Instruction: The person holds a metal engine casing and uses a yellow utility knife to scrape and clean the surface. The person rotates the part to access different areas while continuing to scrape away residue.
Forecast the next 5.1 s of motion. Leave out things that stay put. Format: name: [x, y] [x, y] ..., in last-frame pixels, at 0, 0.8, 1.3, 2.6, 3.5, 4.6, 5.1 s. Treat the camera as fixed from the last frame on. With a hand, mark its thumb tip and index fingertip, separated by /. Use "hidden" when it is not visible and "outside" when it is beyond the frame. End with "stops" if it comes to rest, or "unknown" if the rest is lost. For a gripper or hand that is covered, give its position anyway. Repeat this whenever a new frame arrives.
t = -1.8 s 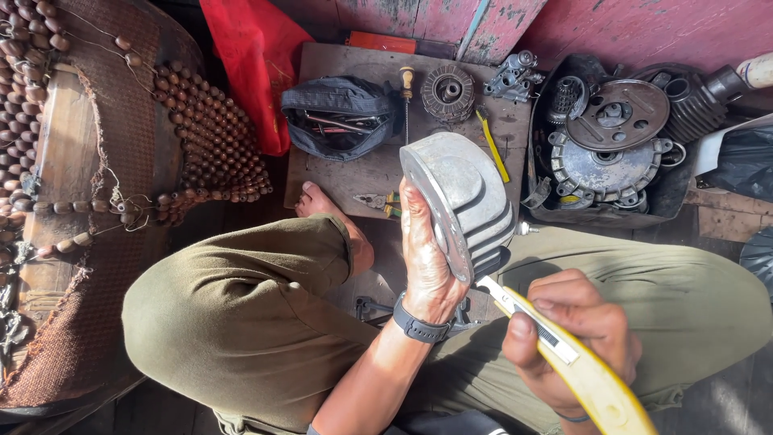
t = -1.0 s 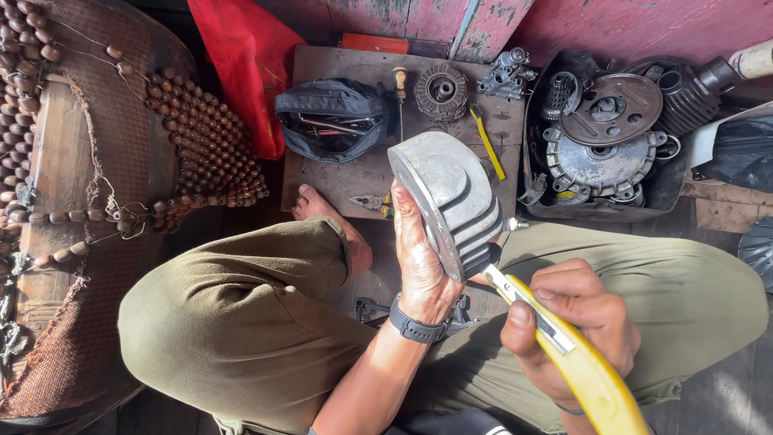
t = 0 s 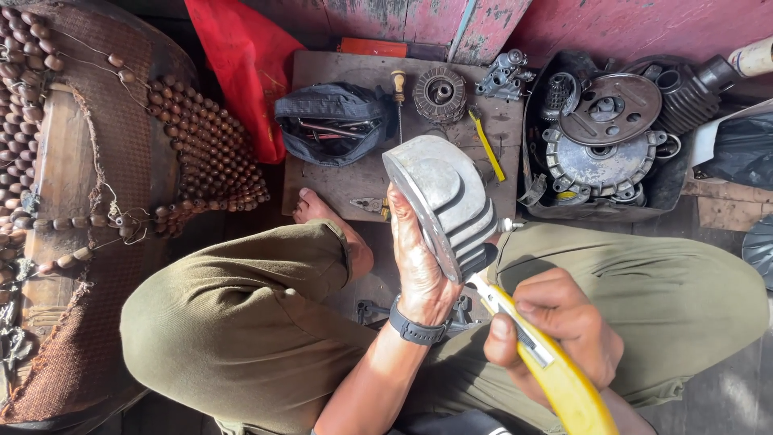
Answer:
yellow utility knife: [548, 362] [559, 357] [559, 356] [563, 351] [543, 364] [556, 350] [577, 344]
right hand: [497, 318]/[526, 314] [507, 304]/[544, 313] [504, 306]/[545, 308] [502, 300]/[537, 304] [493, 321]/[520, 315] [503, 298]/[536, 304] [515, 295]/[550, 300]

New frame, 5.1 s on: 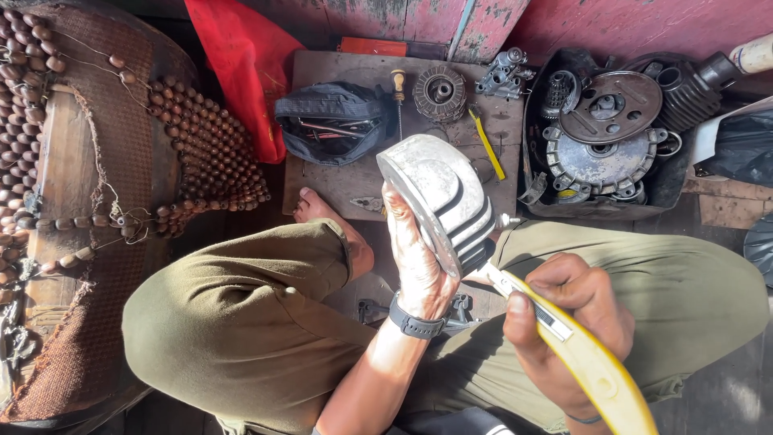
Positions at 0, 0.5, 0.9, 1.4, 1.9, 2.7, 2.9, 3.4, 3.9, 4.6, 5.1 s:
yellow utility knife: [576, 342] [554, 351] [548, 357] [544, 347] [605, 333] [567, 330] [562, 330] [563, 334] [548, 340] [549, 343] [545, 346]
left hand: [388, 196]/[407, 166] [394, 192]/[444, 169] [389, 192]/[442, 167] [378, 190]/[445, 174] [384, 192]/[441, 166] [379, 187]/[436, 168] [380, 188]/[433, 162] [384, 189]/[436, 163] [385, 188]/[441, 163] [384, 188]/[444, 168] [385, 188]/[447, 167]
right hand: [515, 294]/[549, 299] [497, 304]/[531, 303] [499, 305]/[528, 310] [484, 312]/[517, 309] [566, 309]/[604, 293] [511, 280]/[535, 287] [509, 280]/[532, 287] [510, 279]/[535, 288] [496, 289]/[514, 295] [500, 293]/[518, 304] [494, 292]/[519, 312]

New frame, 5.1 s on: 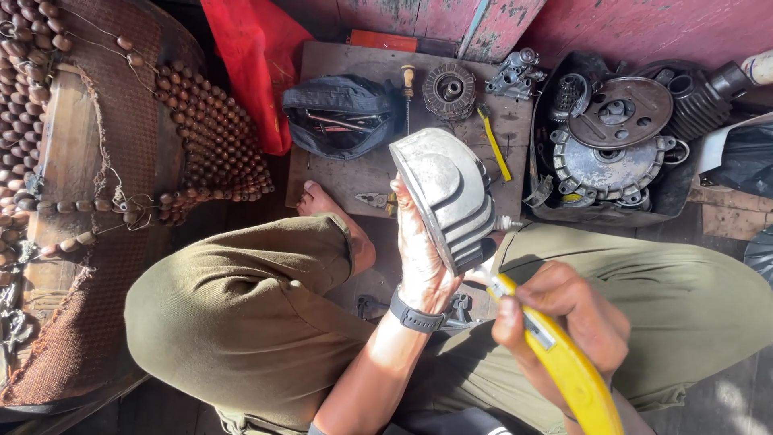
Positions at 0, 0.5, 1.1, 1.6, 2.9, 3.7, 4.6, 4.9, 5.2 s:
silver finned metal engine casing: [444, 198] [444, 195] [442, 196] [442, 195] [442, 199] [440, 204] [436, 218] stops
yellow utility knife: [556, 349] [543, 348] [540, 348] [549, 344] [553, 347] [570, 346] [533, 363] [544, 363] [537, 366]
left hand: [394, 183]/[457, 164] [395, 183]/[439, 158] [394, 184]/[438, 160] [395, 185]/[444, 161] [394, 185]/[453, 165] [389, 187]/[454, 164] [395, 200]/[478, 181] [396, 197]/[451, 164] [411, 190]/[450, 160]
right hand: [505, 292]/[530, 314] [501, 301]/[522, 313] [497, 301]/[516, 311] [506, 291]/[524, 304] [511, 296]/[533, 310] [518, 295]/[538, 306] [493, 321]/[515, 336] stops

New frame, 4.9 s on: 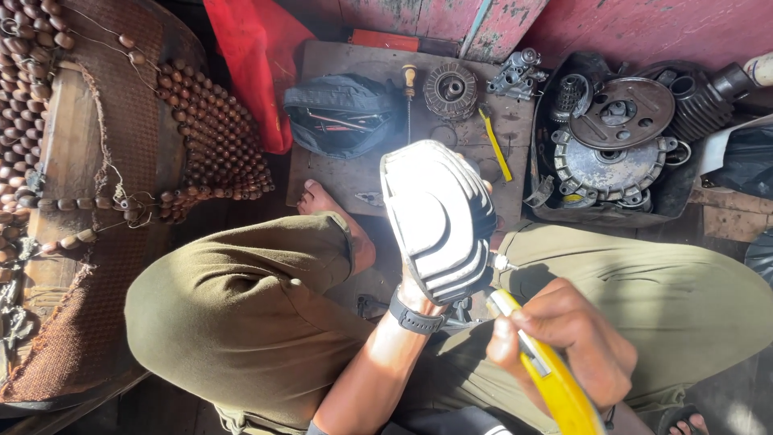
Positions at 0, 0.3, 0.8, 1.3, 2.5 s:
silver finned metal engine casing: [437, 221] [439, 225] [439, 230] [440, 234] [442, 241]
left hand: [397, 198]/[452, 165] [412, 191]/[451, 161] [411, 192]/[459, 162] [406, 194]/[457, 166] [409, 191]/[471, 173]

